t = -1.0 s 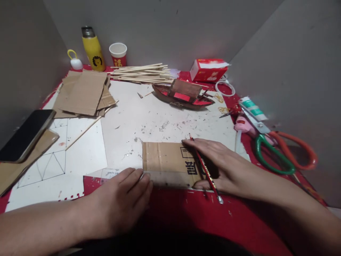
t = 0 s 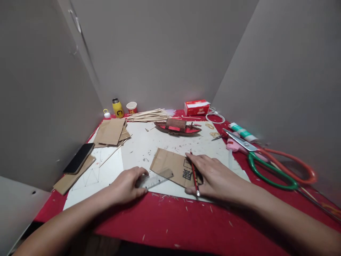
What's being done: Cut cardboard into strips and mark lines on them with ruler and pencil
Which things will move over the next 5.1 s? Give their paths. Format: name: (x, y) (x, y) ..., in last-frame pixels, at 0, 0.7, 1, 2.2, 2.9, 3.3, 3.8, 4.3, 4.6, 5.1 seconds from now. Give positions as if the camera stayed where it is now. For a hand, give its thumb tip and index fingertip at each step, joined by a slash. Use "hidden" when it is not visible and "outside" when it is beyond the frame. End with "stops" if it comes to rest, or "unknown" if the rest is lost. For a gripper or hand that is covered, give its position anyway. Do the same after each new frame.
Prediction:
clear plastic ruler: (152, 182) (138, 185) (138, 185) (138, 185) (138, 185) (138, 185) (142, 179) (135, 173) (130, 159) (165, 172)
red and black pencil: (194, 175) (183, 185) (185, 182) (189, 183) (190, 184) (189, 184) (189, 184) (206, 182) (213, 181) (226, 180)
cardboard strip with black print: (182, 171) (187, 198) (190, 200) (184, 192) (184, 192) (184, 192) (187, 197) (192, 196) (183, 191) (178, 192)
black smartphone: (79, 158) (79, 158) (83, 154) (87, 153) (92, 150) (90, 149) (87, 151) stops
left hand: (144, 191)/(148, 180) (129, 168)/(127, 161) (88, 157)/(83, 152) (88, 152)/(82, 149) (97, 154)/(85, 142) (96, 150)/(84, 141) (140, 189)/(135, 179) (129, 182)/(130, 185) (127, 170)/(129, 165) (172, 179)/(165, 177)
right hand: (188, 187)/(184, 156) (183, 181)/(182, 170) (185, 178)/(182, 168) (188, 177)/(183, 168) (188, 178)/(183, 167) (189, 177)/(183, 168) (190, 178)/(183, 166) (185, 180)/(187, 175) (182, 173)/(190, 176) (187, 165)/(183, 174)

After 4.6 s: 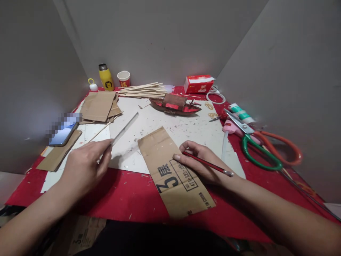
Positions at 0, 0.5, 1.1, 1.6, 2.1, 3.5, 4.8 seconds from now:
clear plastic ruler: (115, 140) (157, 155) (199, 142) (205, 140) (193, 140) (166, 134) (164, 152)
red and black pencil: (207, 163) (225, 163) (247, 141) (256, 143) (235, 140) (222, 138) (220, 152)
cardboard strip with black print: (173, 173) (169, 176) (168, 177) (168, 176) (166, 166) (166, 171) (166, 171)
left hand: (111, 152)/(115, 146) (164, 162)/(156, 159) (163, 205)/(169, 169) (155, 198)/(164, 168) (157, 178)/(166, 168) (139, 132)/(138, 133) (139, 151)/(147, 145)
right hand: (175, 154)/(182, 157) (182, 146)/(175, 156) (201, 125)/(204, 134) (206, 121)/(207, 135) (195, 129)/(200, 134) (195, 134)/(196, 137) (186, 153)/(182, 168)

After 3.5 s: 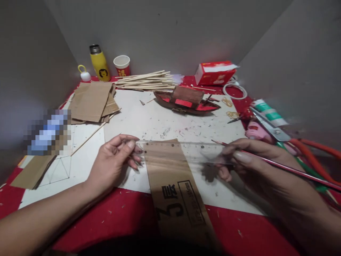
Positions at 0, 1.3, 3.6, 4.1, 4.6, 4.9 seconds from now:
clear plastic ruler: (181, 153) (178, 181) (211, 163) (225, 158) (216, 161) (192, 165)
red and black pencil: (277, 165) (266, 184) (290, 193) (291, 160) (330, 181) (287, 190)
left hand: (140, 143)/(138, 142) (141, 172)/(152, 167) (180, 218)/(170, 226) unknown
right hand: (224, 152)/(222, 154) (208, 177)/(199, 194) (213, 173)/(203, 172) (226, 141)/(214, 135) (219, 160)/(215, 161) (198, 172)/(196, 172)

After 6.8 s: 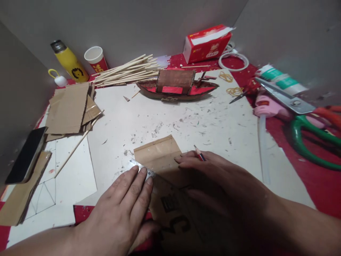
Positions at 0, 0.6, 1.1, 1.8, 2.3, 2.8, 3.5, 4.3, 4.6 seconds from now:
clear plastic ruler: (163, 186) (165, 187) (164, 183) (156, 188) (139, 185) (140, 187) (144, 187) stops
red and black pencil: (232, 196) (235, 195) (239, 197) (213, 238) (213, 225) (241, 208) (237, 201) stops
cardboard strip with black print: (175, 199) (177, 200) (182, 199) (183, 202) (182, 199) (186, 200) stops
left hand: (158, 222)/(153, 183) (154, 221)/(153, 180) (153, 222)/(155, 176) (144, 197)/(143, 160) (141, 184)/(141, 143) (143, 193)/(151, 154) (143, 176)/(156, 151) (141, 175)/(153, 147) (142, 176)/(154, 147)
right hand: (190, 185)/(180, 166) (192, 177)/(182, 169) (192, 178)/(183, 169) (193, 235)/(173, 233) (198, 225)/(177, 224) (194, 174)/(182, 171) (193, 174)/(182, 172) (196, 174)/(186, 174) (193, 172)/(182, 166)

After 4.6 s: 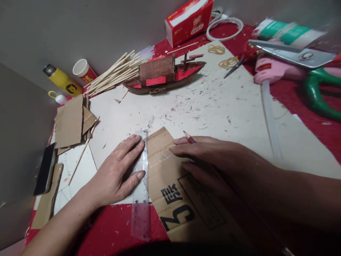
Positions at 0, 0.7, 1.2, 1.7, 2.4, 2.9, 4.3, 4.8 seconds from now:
clear plastic ruler: (141, 185) (142, 184) (143, 186) (144, 185) (143, 186) (144, 179) (134, 193) (154, 190)
red and black pencil: (229, 185) (233, 189) (232, 190) (226, 188) (208, 187) (206, 186) (206, 214) (216, 167)
cardboard strip with black print: (180, 189) (180, 190) (180, 190) (179, 190) (180, 190) (181, 195) (184, 191) (190, 150)
left hand: (141, 174)/(146, 145) (143, 174)/(149, 144) (144, 175)/(147, 145) (145, 173)/(148, 144) (147, 173)/(138, 141) (150, 167)/(135, 135) (117, 148)/(116, 142) (112, 177)/(108, 170)
right hand: (185, 162)/(173, 158) (185, 163)/(173, 162) (185, 164)/(173, 163) (185, 168)/(171, 161) (179, 179)/(168, 148) (179, 182)/(167, 147) (191, 216)/(166, 166) (208, 173)/(170, 134)

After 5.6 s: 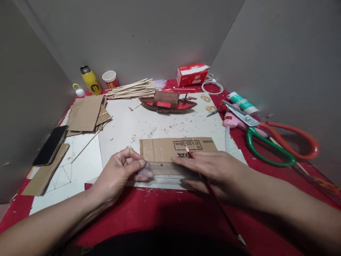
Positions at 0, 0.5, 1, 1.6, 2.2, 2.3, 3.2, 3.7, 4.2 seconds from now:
clear plastic ruler: (173, 174) (181, 159) (170, 170) stops
red and black pencil: (213, 193) (217, 184) (195, 188) (197, 186) (195, 186) (196, 187) (198, 192) stops
left hand: (147, 158)/(140, 160) (140, 174)/(149, 170) (143, 182)/(149, 171) (148, 185)/(149, 170) stops
right hand: (186, 179)/(172, 160) (196, 167)/(183, 154) (181, 173)/(170, 166) (183, 173)/(175, 172) (181, 173)/(172, 170) (180, 173)/(173, 170) (181, 176)/(175, 176) stops

